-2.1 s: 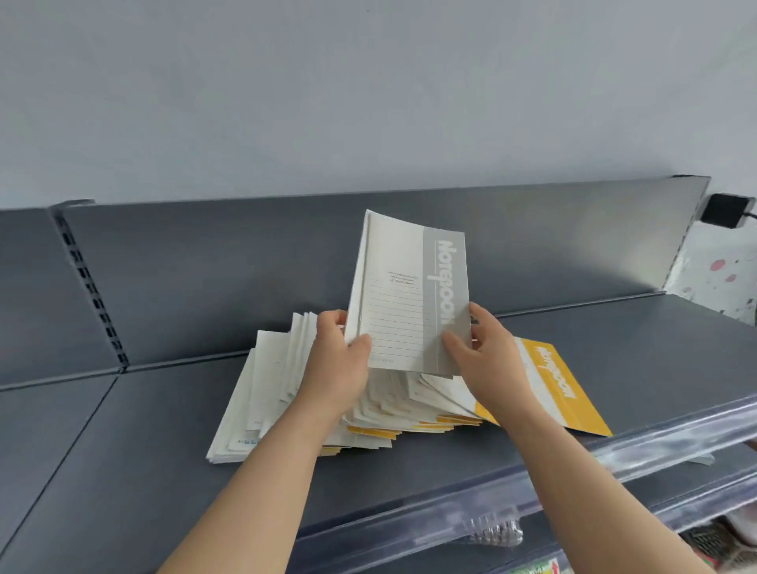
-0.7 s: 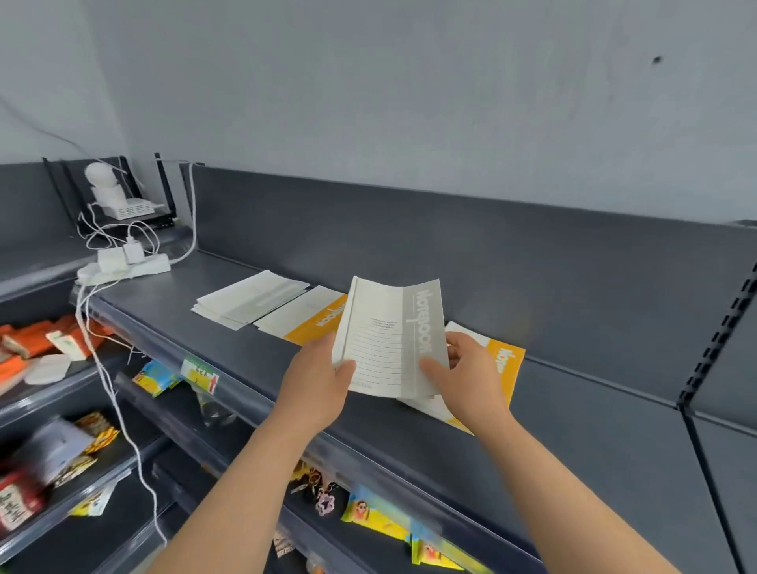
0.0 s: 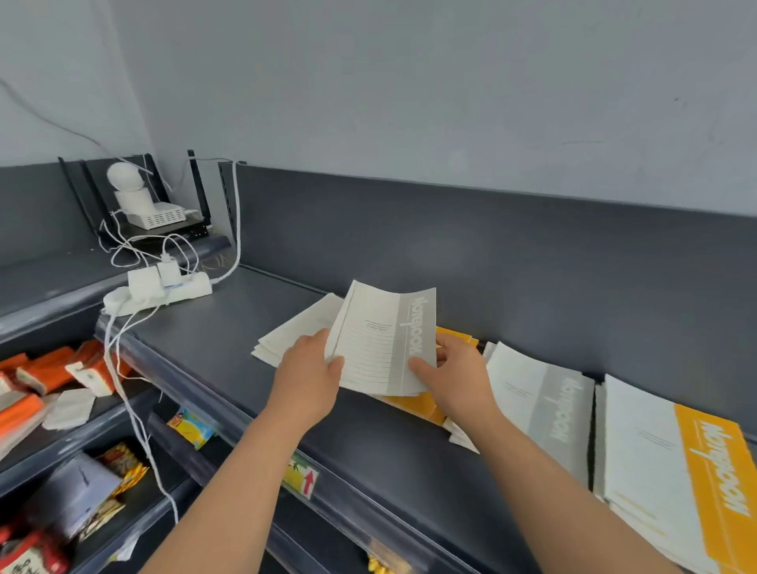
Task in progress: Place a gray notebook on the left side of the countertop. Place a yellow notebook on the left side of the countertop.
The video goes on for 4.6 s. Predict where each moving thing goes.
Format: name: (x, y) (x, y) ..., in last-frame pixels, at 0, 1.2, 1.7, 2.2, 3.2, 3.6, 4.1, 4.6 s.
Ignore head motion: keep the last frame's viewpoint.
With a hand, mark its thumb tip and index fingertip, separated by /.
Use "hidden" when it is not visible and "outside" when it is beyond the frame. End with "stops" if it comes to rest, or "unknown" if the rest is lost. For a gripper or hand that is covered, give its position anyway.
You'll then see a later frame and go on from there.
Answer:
gray notebook bunch: (382, 340) (325, 329) stops
left hand: (338, 352)/(345, 340) (316, 321)/(322, 314) (452, 363)/(457, 360) outside unknown
right hand: (414, 355)/(418, 333) (373, 329)/(389, 322) (533, 396)/(551, 379) outside unknown

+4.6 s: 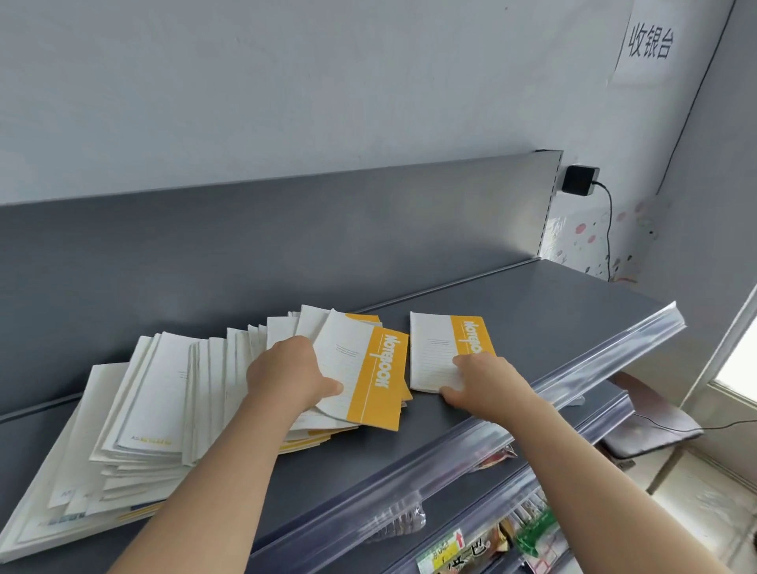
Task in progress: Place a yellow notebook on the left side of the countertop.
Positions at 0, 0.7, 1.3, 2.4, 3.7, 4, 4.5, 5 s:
yellow notebook bunch: (452, 353) (380, 351) (340, 321) outside hidden hidden hidden hidden
left hand: (340, 376)/(309, 365) (326, 330)/(312, 366) (286, 344)/(294, 332) unknown
right hand: (444, 382)/(462, 379) (390, 379)/(403, 399) (378, 330)/(377, 334) outside unknown

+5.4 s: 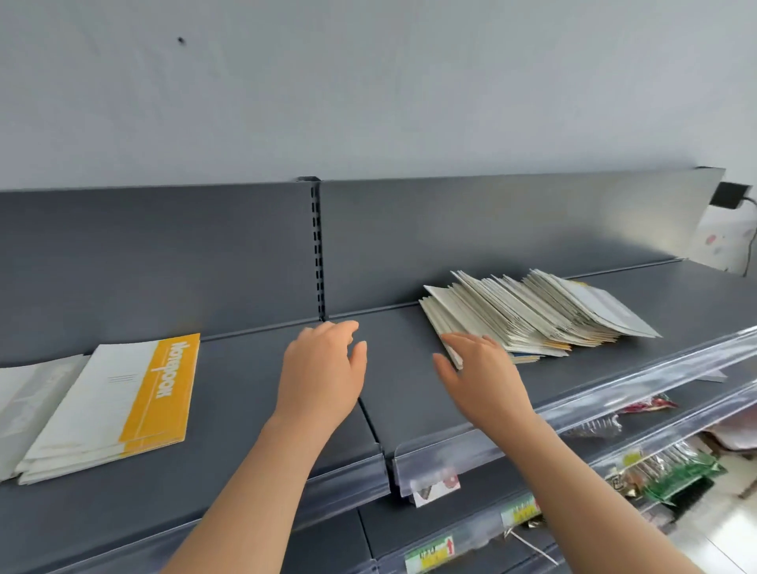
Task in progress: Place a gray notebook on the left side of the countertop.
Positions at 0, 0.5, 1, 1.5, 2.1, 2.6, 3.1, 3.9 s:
gray notebook bunch: (603, 304) (603, 304) (603, 304) (592, 298) (566, 278) (480, 274) (284, 345) (71, 387)
left hand: (357, 334)/(357, 317) (491, 282)/(487, 279) (565, 282)/(562, 292) (573, 286)/(568, 297) (552, 278)/(549, 264) (467, 286)/(466, 259) (244, 378)/(252, 333) outside
right hand: (438, 352)/(441, 335) (560, 309)/(559, 318) (621, 304)/(611, 311) (613, 307)/(597, 308) (598, 291)/(588, 281) (521, 288)/(514, 268) (340, 352)/(333, 340) (130, 381)/(126, 367)

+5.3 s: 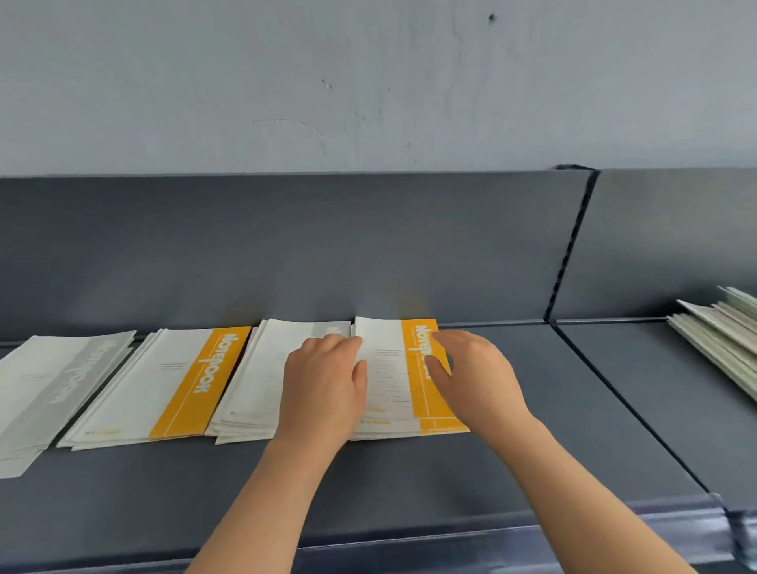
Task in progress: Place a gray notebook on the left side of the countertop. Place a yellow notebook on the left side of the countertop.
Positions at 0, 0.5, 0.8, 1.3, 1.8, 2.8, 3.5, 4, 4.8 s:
yellow notebook bunch: outside outside outside outside outside outside outside outside (491, 380)
left hand: (363, 350)/(363, 329) (605, 370)/(595, 351) (755, 371)/(734, 367) outside outside outside outside outside (532, 432)/(533, 381)
right hand: (429, 348)/(430, 330) (696, 383)/(692, 378) outside outside outside outside outside outside (595, 397)/(588, 391)

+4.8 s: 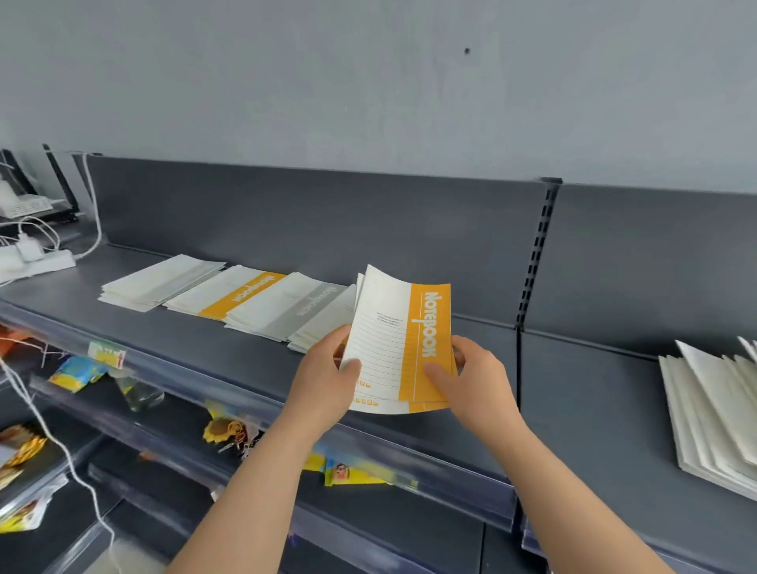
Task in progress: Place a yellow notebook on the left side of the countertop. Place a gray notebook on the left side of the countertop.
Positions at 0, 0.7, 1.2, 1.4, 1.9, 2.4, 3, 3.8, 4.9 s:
yellow notebook bunch: (399, 341) (293, 298) (228, 277) (223, 279) (227, 291) stops
left hand: (356, 355)/(374, 324) (251, 309)/(269, 291) (188, 280)/(205, 274) (186, 280)/(202, 277) (194, 285)/(202, 276) (250, 279)/(257, 275) (458, 327)/(465, 310) outside outside
right hand: (432, 357)/(428, 351) (314, 307)/(319, 303) (241, 285)/(252, 287) (235, 289)/(246, 296) (236, 291)/(253, 287) (292, 288)/(307, 284) (544, 373)/(561, 357) outside outside

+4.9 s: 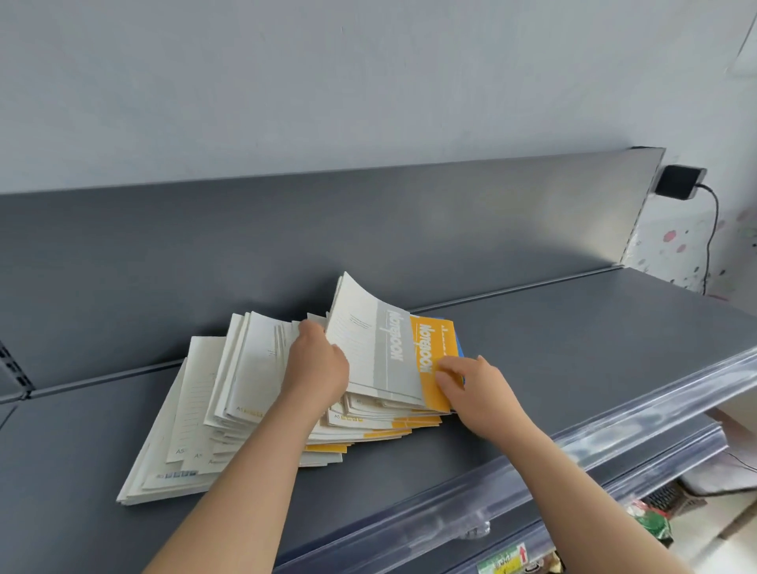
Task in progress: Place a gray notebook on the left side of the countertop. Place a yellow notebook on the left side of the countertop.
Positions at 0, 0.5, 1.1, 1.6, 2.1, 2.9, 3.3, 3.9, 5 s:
gray notebook bunch: (374, 341) (355, 328) (168, 326) outside outside outside hidden hidden hidden
left hand: (328, 340)/(326, 336) (302, 335)/(315, 324) (111, 368)/(123, 322) outside outside unknown
right hand: (445, 368)/(441, 380) (408, 360)/(405, 382) (228, 342)/(221, 324) outside outside outside outside outside outside

